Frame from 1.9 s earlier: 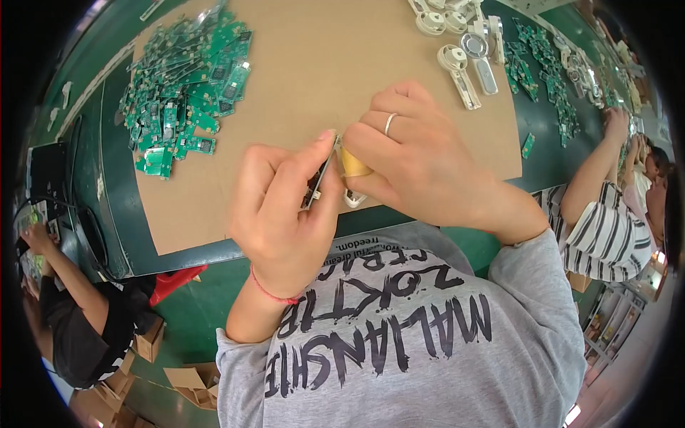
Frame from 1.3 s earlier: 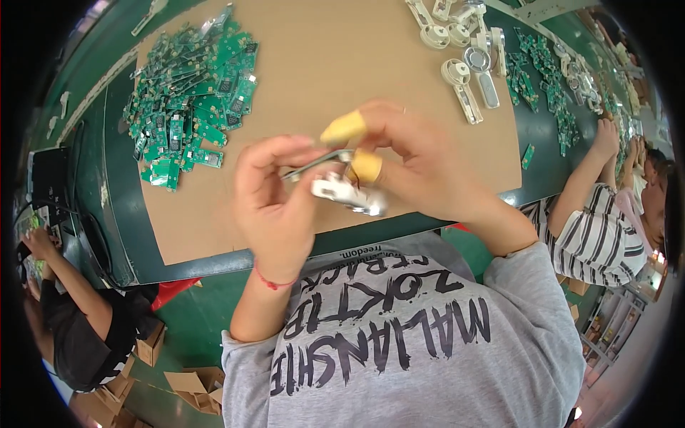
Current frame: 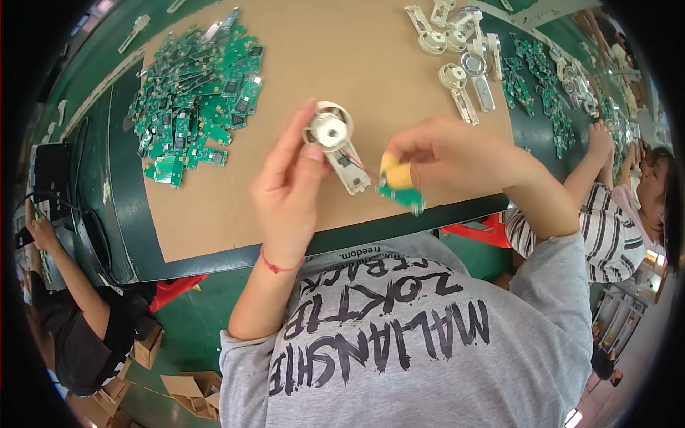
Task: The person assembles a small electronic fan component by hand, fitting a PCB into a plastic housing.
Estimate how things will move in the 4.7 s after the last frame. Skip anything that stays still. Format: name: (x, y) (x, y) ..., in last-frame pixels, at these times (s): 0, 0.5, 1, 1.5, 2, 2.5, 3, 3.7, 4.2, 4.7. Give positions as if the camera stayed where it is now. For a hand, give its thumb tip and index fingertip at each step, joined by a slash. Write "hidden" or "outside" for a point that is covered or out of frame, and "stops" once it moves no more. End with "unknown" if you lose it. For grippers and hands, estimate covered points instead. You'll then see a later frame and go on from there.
white plastic fan housing: (338, 144) (351, 148) (346, 132) outside outside hidden hidden hidden hidden hidden
green circuit board: (401, 195) (371, 174) (367, 152) outside outside hidden hidden hidden hidden hidden
white plastic fan housing: hidden hidden hidden outside outside (354, 75) (353, 165) (356, 183) (405, 214) (401, 218)
green circuit board: hidden hidden hidden hidden hidden hidden (310, 99) (319, 151) (350, 158) (355, 154)
left hand: (320, 149)/(312, 104) (344, 154)/(318, 102) (345, 139)/(321, 92) (327, 110)/(278, 72) (312, 131)/(293, 99) (254, 95)/(250, 83) (300, 108)/(304, 95) (322, 160)/(321, 149) (345, 163)/(350, 146) (336, 164)/(348, 143)
right hand: (397, 185)/(392, 181) (381, 161)/(374, 150) (375, 143)/(373, 123) outside outside (396, 105)/(365, 73) (371, 177)/(356, 160) (368, 171)/(365, 166) (383, 178)/(368, 188) (380, 176)/(370, 188)

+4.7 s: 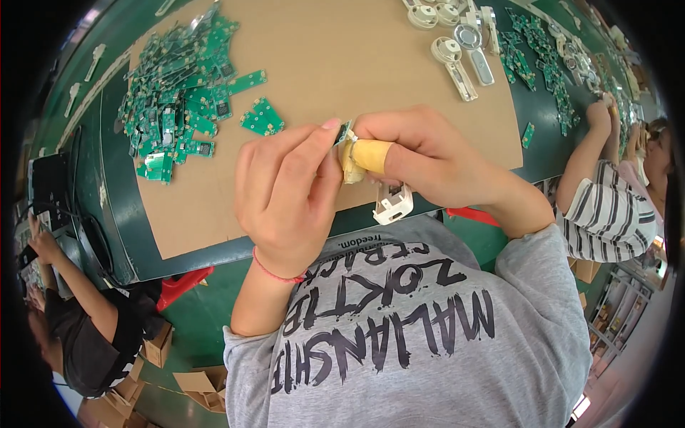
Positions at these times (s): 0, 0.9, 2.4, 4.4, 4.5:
white plastic fan housing: (393, 200) (377, 194) (333, 176) (313, 109) (306, 97)
green circuit board: (341, 135) (337, 149) (308, 132) (341, 161) (339, 151)
left hand: (324, 147)/(332, 123) (344, 154)/(338, 136) (315, 146)/(310, 118) (329, 115)/(283, 68) (330, 107)/(277, 61)
right hand: (370, 157)/(361, 170) (367, 161)/(356, 164) (348, 142)/(341, 135) (337, 139)/(337, 140) (330, 130)/(331, 134)

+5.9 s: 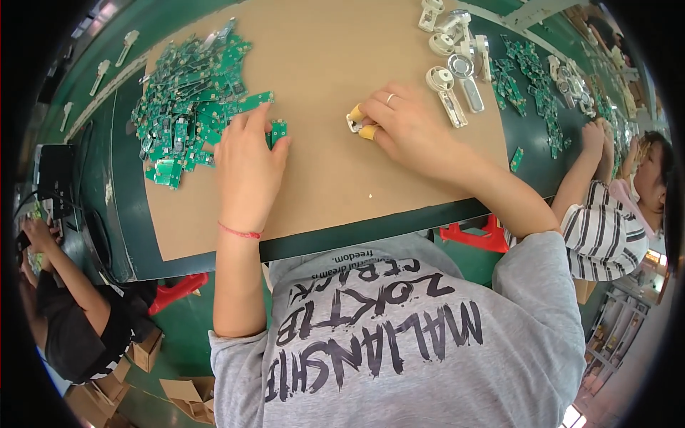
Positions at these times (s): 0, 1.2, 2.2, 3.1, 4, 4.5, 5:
white plastic fan housing: (358, 119) (390, 204) (359, 196) (326, 177) (342, 146) (318, 127) outside
green circuit board: hidden (350, 151) (334, 158) (344, 139) (354, 172) (336, 159) outside
left hand: (281, 140)/(268, 111) (340, 159)/(350, 137) (315, 172)/(331, 148) (306, 152)/(323, 136) (332, 143)/(314, 102) (337, 124)/(278, 82) (321, 114)/(302, 83)
right hand: (376, 131)/(363, 119) (372, 168)/(362, 169) (349, 163)/(337, 169) (373, 151)/(364, 144) (359, 163)/(358, 150) (336, 144)/(334, 157) outside

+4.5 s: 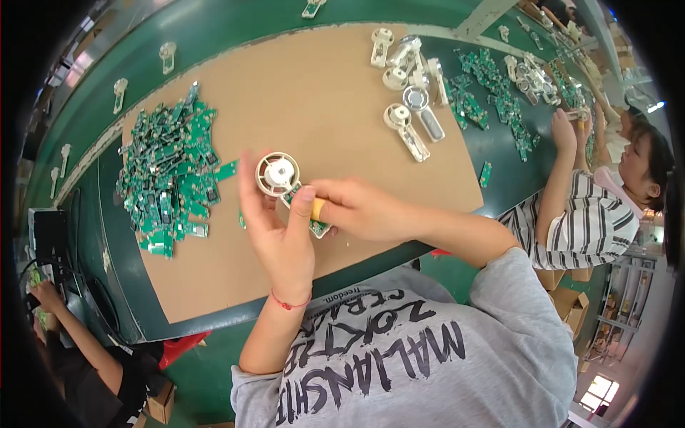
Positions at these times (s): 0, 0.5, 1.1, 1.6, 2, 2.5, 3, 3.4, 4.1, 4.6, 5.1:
white plastic fan housing: (289, 189) (355, 5) hidden hidden hidden hidden hidden hidden hidden hidden hidden
green circuit board: (310, 217) (350, 7) hidden hidden hidden hidden hidden hidden hidden hidden hidden
white plastic fan housing: hidden hidden (310, 190) (308, 211) (311, 213) (310, 216) (311, 214) (317, 213) (338, 230) (340, 253) (333, 250)
green circuit board: (242, 219) (242, 219) (242, 219) (242, 219) (242, 219) (242, 219) (242, 219) (242, 219) (275, 197) (310, 223) (307, 231)
left hand: (305, 187)/(247, 153) (290, 179)/(269, 148) (295, 212)/(284, 188) (297, 229)/(293, 212) (299, 229)/(296, 211) (303, 230)/(298, 214) (303, 230)/(298, 214) (305, 232)/(301, 215) (277, 203)/(270, 186) (306, 227)/(310, 202) (306, 236)/(310, 207)
right hand: (308, 202)/(309, 212) (355, 2)/(368, 5) (324, 163)/(333, 145) (331, 214)/(326, 206) (330, 216)/(325, 208) (327, 218)/(322, 209) (332, 212)/(327, 202) (337, 217)/(330, 209) (339, 212)/(332, 205) (344, 224)/(347, 207) (337, 224)/(345, 216)

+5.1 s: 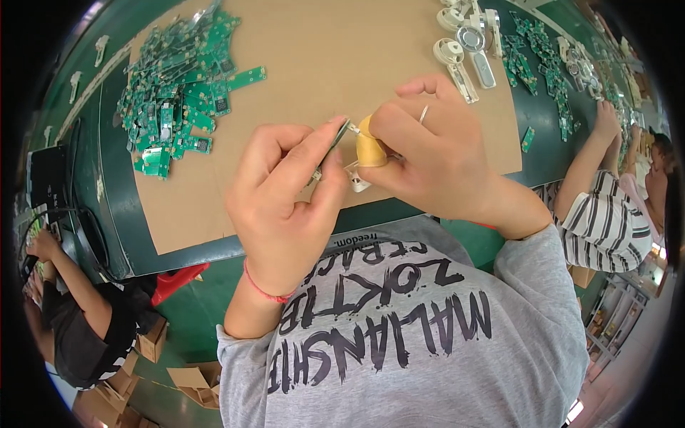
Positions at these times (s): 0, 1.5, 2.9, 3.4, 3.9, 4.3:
white plastic fan housing: (359, 179) (369, 189) (298, 110) hidden (154, 2) (154, 2)
green circuit board: (333, 147) (348, 177) (323, 150) outside outside hidden
white plastic fan housing: hidden hidden hidden outside outside (358, 113)
left hand: (327, 158)/(338, 120) (339, 144)/(362, 130) (313, 98)/(258, 61) (280, 103)/(259, 70) (299, 109)/(293, 76) (357, 146)/(346, 94)
right hand: (368, 148)/(382, 138) (380, 184)/(376, 167) (316, 131)/(326, 142) outside outside (339, 64)/(352, 56)

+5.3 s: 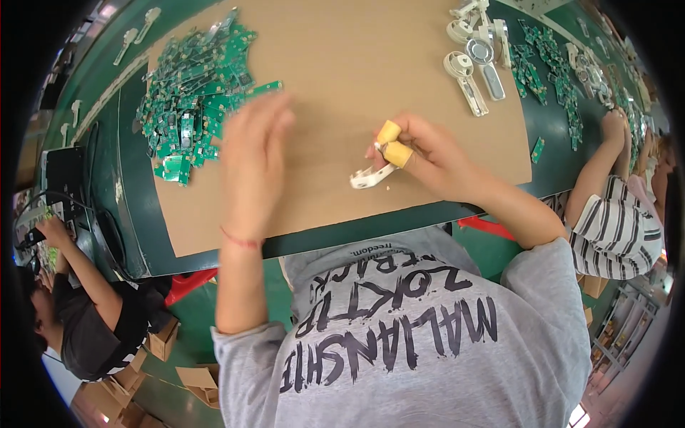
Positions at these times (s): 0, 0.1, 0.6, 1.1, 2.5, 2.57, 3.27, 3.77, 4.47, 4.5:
white plastic fan housing: (372, 173) (377, 171) (392, 186) (391, 202) (389, 201) (389, 204) (376, 175) (355, 193) (359, 145) (360, 145)
green circuit board: (265, 89) (269, 89) (352, 146) (367, 148) (366, 153) (366, 155) (357, 153) (356, 162) (375, 172) (376, 171)
left hand: (287, 119)/(290, 97) (268, 94)/(273, 79) (357, 148)/(363, 126) (353, 158)/(366, 130) (355, 164)/(364, 134) (354, 164)/(363, 135) (359, 159)/(297, 102) (358, 152)/(394, 166) (357, 149)/(331, 93) (357, 147)/(329, 92)
right hand: (389, 154)/(380, 152) (389, 148)/(377, 147) (390, 151)/(381, 157) (385, 163)/(377, 158) (382, 161)/(379, 160) (382, 162)/(379, 160) (376, 139)/(376, 122) (385, 184)/(386, 170) (382, 152)/(377, 145) (381, 153)/(378, 144)

